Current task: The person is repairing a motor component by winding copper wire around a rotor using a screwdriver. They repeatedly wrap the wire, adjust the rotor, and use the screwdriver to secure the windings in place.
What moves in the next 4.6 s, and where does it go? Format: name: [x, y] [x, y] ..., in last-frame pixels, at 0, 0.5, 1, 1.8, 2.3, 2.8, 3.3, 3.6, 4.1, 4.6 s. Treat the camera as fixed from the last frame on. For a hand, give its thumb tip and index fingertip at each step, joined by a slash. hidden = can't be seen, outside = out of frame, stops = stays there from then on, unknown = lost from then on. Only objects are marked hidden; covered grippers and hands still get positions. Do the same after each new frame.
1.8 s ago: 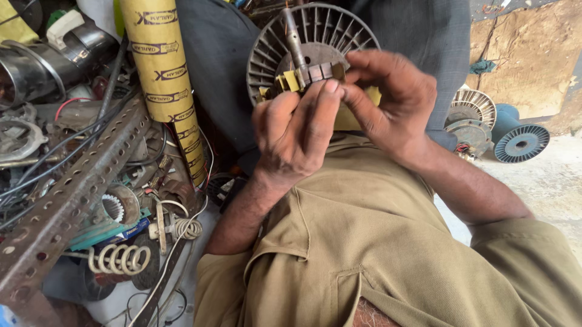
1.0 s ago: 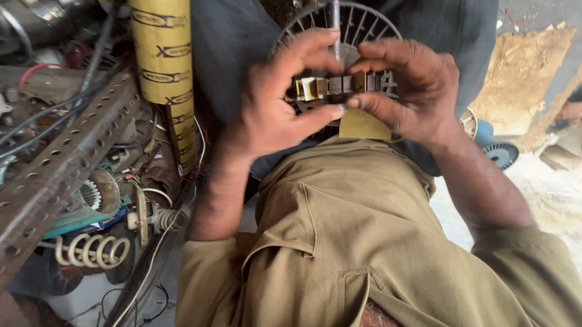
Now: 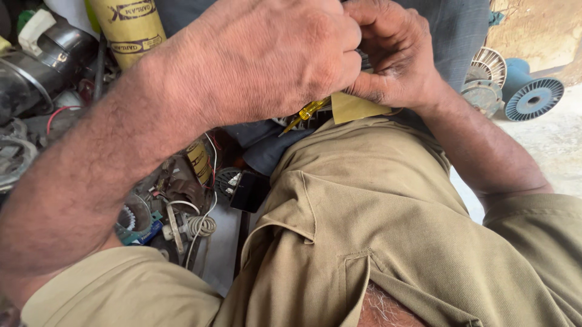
slotted metal motor rotor with shaft: [362, 64] [365, 64] [364, 61] [296, 78] [297, 80] [306, 90] [310, 85] [313, 78] [315, 95] [313, 80]
left hand: [326, 61]/[306, 64] [346, 73]/[337, 75] [339, 73]/[313, 84] [302, 84]/[272, 16] [330, 80]/[323, 79] [322, 92]/[300, 64] [316, 101]/[291, 80] [327, 83]/[317, 74] [326, 90]/[311, 92] [313, 105]/[307, 97]
right hand: [342, 86]/[340, 23] [350, 92]/[341, 21] [348, 93]/[339, 31] [330, 89]/[328, 70] [343, 79]/[348, 61] [336, 72]/[343, 55] [351, 72]/[357, 50] [349, 74]/[353, 53] [353, 67]/[354, 45] [328, 56]/[299, 65]

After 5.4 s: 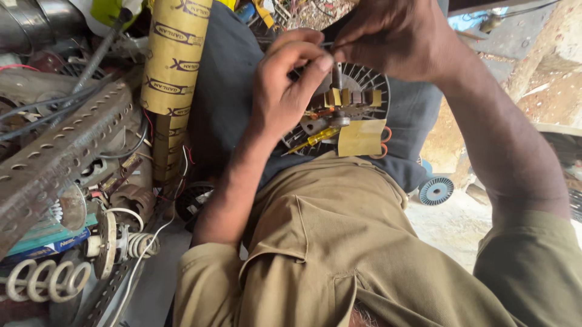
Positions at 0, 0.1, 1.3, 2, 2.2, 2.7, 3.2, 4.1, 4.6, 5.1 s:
thin copper wire: [331, 53] [328, 55] [383, 51] [372, 48] [351, 123] [355, 97] [375, 64] [336, 81] [347, 101] hidden
left hand: [324, 66]/[319, 57] [332, 70]/[332, 69] [362, 73]/[346, 65] [377, 66]/[356, 57] [352, 64]/[342, 61] [370, 72]/[360, 57] [369, 70]/[361, 55] [333, 132]/[330, 128] [338, 132]/[337, 129] [309, 109]/[308, 85]
right hand: [337, 56]/[334, 52] [346, 53]/[340, 44] [412, 44]/[418, 40] [386, 42]/[383, 39] [375, 165]/[367, 156] [377, 120]/[377, 115] [400, 57]/[396, 45] [342, 66]/[343, 59] [364, 85]/[356, 83] [372, 106]/[374, 91]

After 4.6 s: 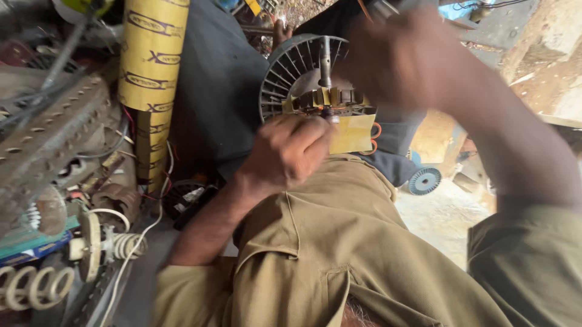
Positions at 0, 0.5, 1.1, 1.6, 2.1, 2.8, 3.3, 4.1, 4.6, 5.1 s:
slotted metal motor rotor with shaft: [327, 97] [333, 88] [348, 125] [357, 130] [358, 121] [365, 116] [374, 123] [360, 109] [360, 112] [361, 115]
thin copper wire: [335, 98] hidden hidden hidden [348, 92] [350, 79] [353, 84] [346, 103] [342, 85] [339, 67]
left hand: [326, 129]/[326, 126] [297, 106]/[295, 82] [297, 127]/[296, 96] [334, 190]/[342, 177] [337, 175]/[335, 149] [366, 161]/[363, 144] [338, 185]/[322, 140] [364, 157]/[370, 143] [308, 137]/[310, 135] [321, 161]/[307, 111]
right hand: [352, 81]/[343, 80] [360, 102]/[362, 87] [386, 124]/[374, 116] [433, 94]/[359, 66] [432, 111]/[357, 67] [399, 109]/[354, 83] [399, 110]/[351, 80] [380, 108]/[343, 78] [382, 102]/[345, 80] [388, 96]/[347, 75]

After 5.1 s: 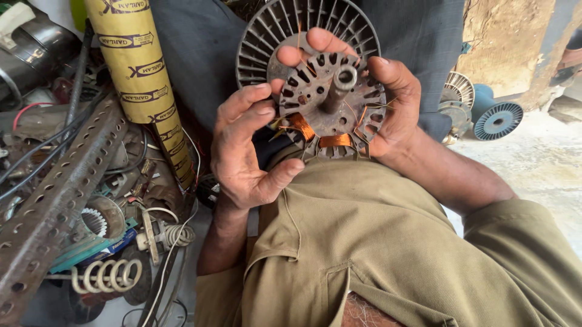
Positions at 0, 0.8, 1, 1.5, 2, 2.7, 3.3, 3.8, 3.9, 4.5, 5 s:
slotted metal motor rotor with shaft: [333, 104] [328, 121] [334, 124] [330, 116] [335, 104] [306, 76] [309, 95] [318, 88] [318, 82] [322, 77] [297, 106]
thin copper wire: [300, 41] [318, 49] [319, 64] [318, 95] hidden hidden hidden hidden hidden [302, 37] [320, 58]
left hand: [300, 164]/[267, 111] [320, 190]/[284, 138] [307, 166]/[298, 142] [312, 155]/[321, 146] [312, 161]/[292, 143] [274, 99]/[263, 80] [321, 113]/[312, 96] [316, 92]/[305, 88] [312, 90]/[302, 88] [238, 74]/[236, 60] [318, 118]/[319, 105]
right hand: [377, 65]/[315, 47] [394, 75]/[330, 57] [399, 83]/[330, 55] [378, 79]/[312, 66] [391, 55]/[329, 46] [346, 88]/[375, 80] [345, 83]/[355, 71] [347, 85]/[354, 70] [345, 81]/[350, 68] [348, 55]/[329, 56] [383, 136]/[358, 130]

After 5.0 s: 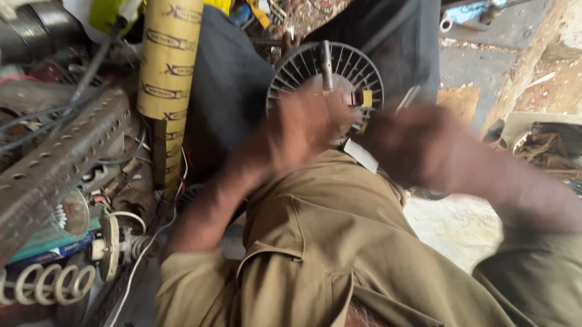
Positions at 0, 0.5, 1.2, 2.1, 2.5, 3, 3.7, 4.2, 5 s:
thin copper wire: [336, 87] [355, 107] [346, 101] [354, 103] [375, 55] [361, 71] [354, 93] [364, 86] [334, 92]
left hand: [335, 126]/[339, 117] [371, 72]/[368, 62] [340, 133]/[341, 123] [367, 63]/[357, 53] [358, 67]/[339, 58] [353, 91]/[331, 87] [366, 86]/[362, 70] [359, 91]/[351, 70] [315, 111]/[310, 111]
right hand: [380, 150]/[364, 142] [376, 144]/[368, 132] [367, 97]/[368, 90] [378, 132]/[380, 130] [386, 47]/[383, 43] [369, 44]/[364, 35] [398, 110]/[386, 101] [400, 90]/[386, 77] [347, 77]/[350, 71]

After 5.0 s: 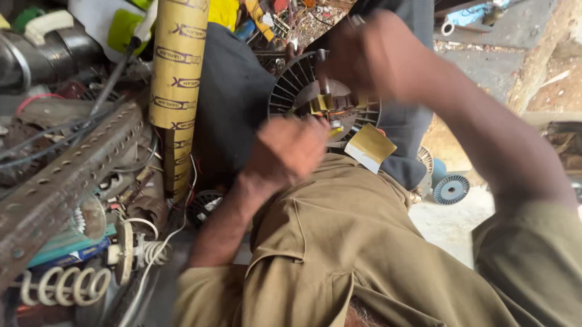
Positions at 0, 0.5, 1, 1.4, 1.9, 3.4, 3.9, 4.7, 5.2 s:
thin copper wire: [326, 95] [347, 124] [353, 55] [323, 82] [328, 88] hidden hidden [336, 65] [329, 81]
left hand: [308, 113]/[303, 113] [333, 142]/[343, 129] [364, 75]/[339, 62] [318, 120]/[312, 117] [326, 135]/[322, 130] [333, 130]/[321, 126] [329, 89]/[322, 86] [320, 87]/[315, 89] [322, 118]/[316, 115]
right hand: [338, 82]/[340, 76] [370, 126]/[354, 121] [361, 55]/[354, 49] [327, 64]/[323, 55] [345, 77]/[337, 71] [358, 130]/[365, 125] [367, 144]/[372, 137] [353, 49]/[347, 39] [347, 55]/[341, 57]

